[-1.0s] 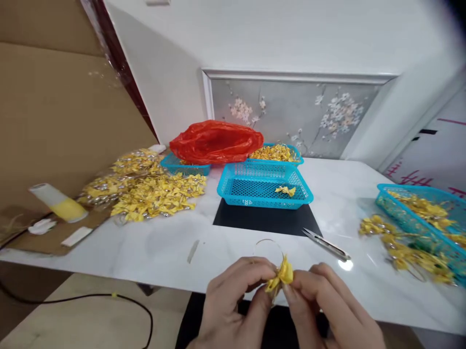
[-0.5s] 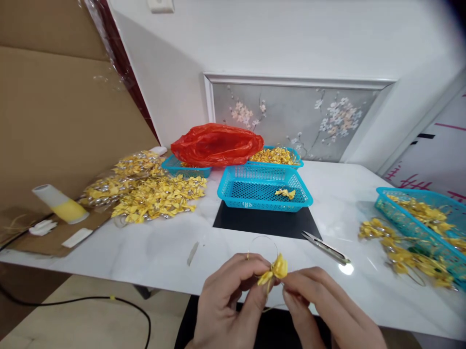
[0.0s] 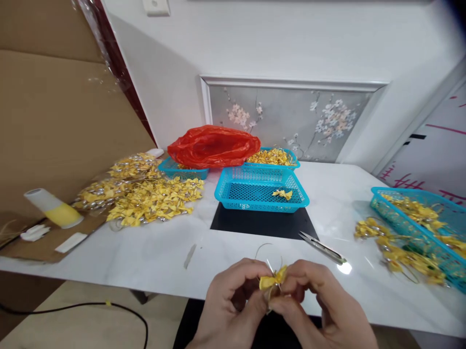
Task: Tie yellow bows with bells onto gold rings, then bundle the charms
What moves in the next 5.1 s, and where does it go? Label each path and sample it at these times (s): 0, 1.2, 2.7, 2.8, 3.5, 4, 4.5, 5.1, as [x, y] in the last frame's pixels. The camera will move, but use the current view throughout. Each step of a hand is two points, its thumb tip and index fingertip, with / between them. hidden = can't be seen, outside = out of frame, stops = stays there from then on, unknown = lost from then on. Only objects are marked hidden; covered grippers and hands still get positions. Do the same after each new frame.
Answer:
yellow bow charm with bell and gold ring: [272, 281] [284, 301] [285, 293] [286, 293] [280, 280] [284, 287] stops
left hand: [275, 289]/[279, 285] [282, 297]/[282, 302] [281, 299]/[279, 284] [281, 300]/[278, 283] [287, 287]/[284, 279] [287, 294]/[288, 278] [293, 297]/[283, 281] [296, 304]/[286, 274]

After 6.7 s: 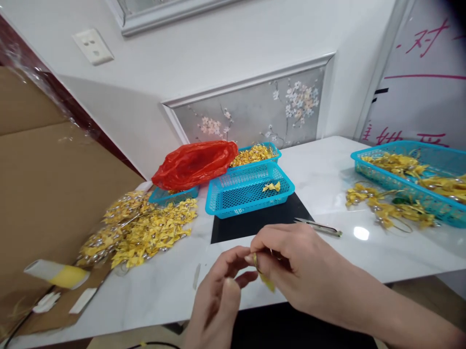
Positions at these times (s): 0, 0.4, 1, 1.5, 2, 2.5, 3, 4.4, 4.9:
yellow bow charm with bell and gold ring: [261, 269] [262, 276] [266, 275] [259, 272] [247, 270] [247, 268] [257, 271] [254, 271] [264, 266]
sewing needle with yellow thread: hidden hidden hidden hidden [289, 274] [300, 265] hidden hidden hidden
left hand: [235, 266]/[253, 252] [261, 269]/[267, 258] [260, 271]/[263, 277] [250, 276]/[254, 283] [240, 274]/[240, 280] [240, 271]/[238, 279] [252, 268]/[248, 264] [250, 278]/[257, 270] [259, 268]/[273, 278]
right hand: [260, 254]/[261, 271] [265, 249]/[263, 265] [266, 255]/[261, 263] [306, 242]/[292, 228] [298, 279]/[285, 266] [302, 269]/[291, 259] [267, 264]/[267, 279] unknown

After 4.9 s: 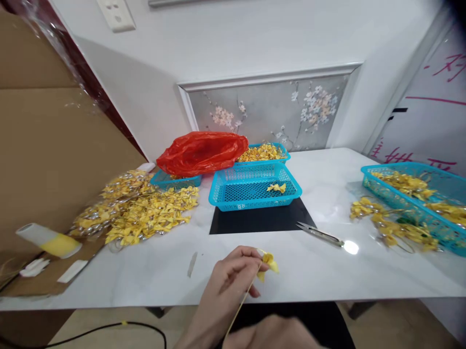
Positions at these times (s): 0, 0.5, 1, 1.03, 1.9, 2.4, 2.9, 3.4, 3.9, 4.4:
left hand: [262, 262]/[274, 274] [260, 267]/[264, 284] [256, 261]/[261, 273] [256, 260]/[260, 273] [259, 264]/[263, 279] [258, 262]/[264, 274] [259, 264]/[261, 279] [260, 257]/[258, 277] stops

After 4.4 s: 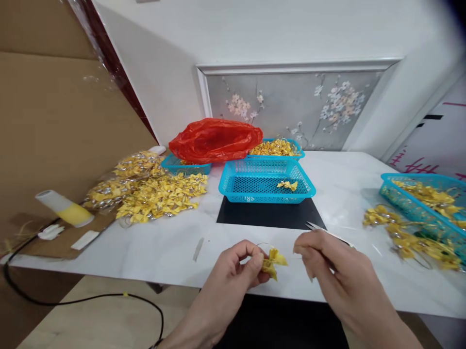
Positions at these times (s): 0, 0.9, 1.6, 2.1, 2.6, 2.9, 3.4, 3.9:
yellow bow charm with bell and gold ring: [272, 261] [271, 255] [268, 255] [270, 262] [265, 255] [268, 259] [272, 256] [276, 252]
metal thread snips: [330, 235] [330, 235] [330, 235] [330, 235] [330, 235] [330, 235] [333, 235] [298, 276]
sewing needle with yellow thread: hidden [313, 252] [306, 255] [312, 254] [293, 239] [283, 230] [268, 218] [268, 218]
left hand: [268, 250]/[264, 270] [263, 245]/[258, 264] [261, 254]/[266, 266] [274, 264]/[265, 263] [268, 257]/[260, 258] [270, 261]/[265, 260] [270, 258]/[274, 249] [270, 259]/[278, 251]
right hand: [306, 248]/[298, 258] [319, 238]/[311, 231] [319, 244]/[302, 244] [324, 243]/[302, 244] [391, 276]/[355, 264] [341, 207]/[323, 204] [332, 238]/[330, 243] [307, 286]/[291, 267]

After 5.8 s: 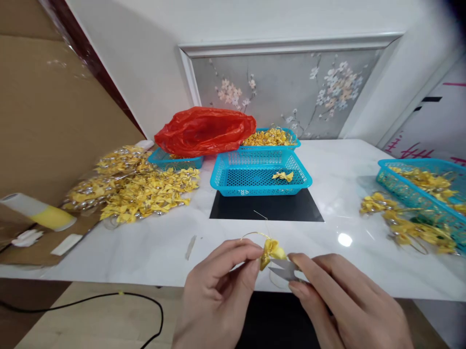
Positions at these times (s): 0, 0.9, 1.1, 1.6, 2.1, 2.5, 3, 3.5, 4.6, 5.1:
yellow bow charm with bell and gold ring: [269, 252] [273, 271] [274, 272] [262, 264] [261, 264] [261, 265] [261, 265] [255, 259] [258, 256] [258, 269]
metal thread snips: [290, 270] [294, 244] [294, 243] [293, 267] [287, 270] [284, 270] [286, 266] [316, 223] [332, 239] [332, 239]
left hand: [259, 261]/[270, 257] [273, 275]/[275, 261] [273, 277]/[277, 261] [263, 270]/[266, 258] [267, 267]/[265, 252] [268, 267]/[265, 250] [267, 269]/[265, 255] [257, 263]/[260, 253] [224, 269]/[226, 274] [251, 262]/[252, 264]
right hand: [299, 282]/[291, 258] [273, 251]/[279, 273] [269, 260]/[279, 272] [299, 279]/[287, 249] [297, 274]/[288, 253] [295, 275]/[285, 252] [297, 270]/[286, 254] [317, 227]/[313, 218] [281, 254]/[275, 264] [275, 260]/[269, 271]

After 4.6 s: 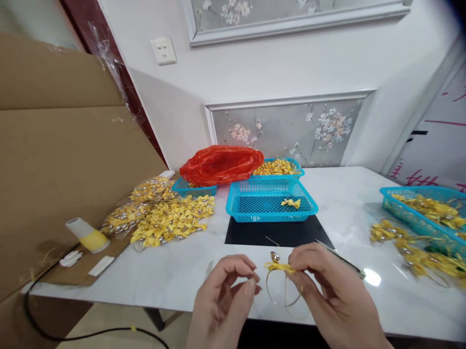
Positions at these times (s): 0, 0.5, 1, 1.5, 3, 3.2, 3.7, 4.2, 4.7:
yellow bow charm with bell and gold ring: [279, 269] [279, 282] [285, 291] [284, 291] [277, 287] [277, 288] [272, 284] [271, 279] [262, 282]
metal thread snips: [341, 259] [341, 259] [341, 259] [341, 259] [294, 289] [294, 291] [316, 265] [343, 267] [343, 267]
left hand: [253, 276]/[255, 282] [273, 274]/[273, 277] [268, 273]/[281, 276] [281, 284]/[277, 280] [278, 288]/[269, 281] [276, 290]/[270, 285] [273, 283]/[267, 279] [266, 283]/[272, 273] [246, 271]/[256, 272]
right hand: [297, 268]/[293, 275] [293, 275]/[289, 282] [306, 279]/[292, 290] [298, 274]/[287, 283] [298, 295]/[279, 283] [297, 293]/[279, 285] [320, 273]/[307, 254] [314, 273]/[300, 256] [272, 275]/[272, 254]

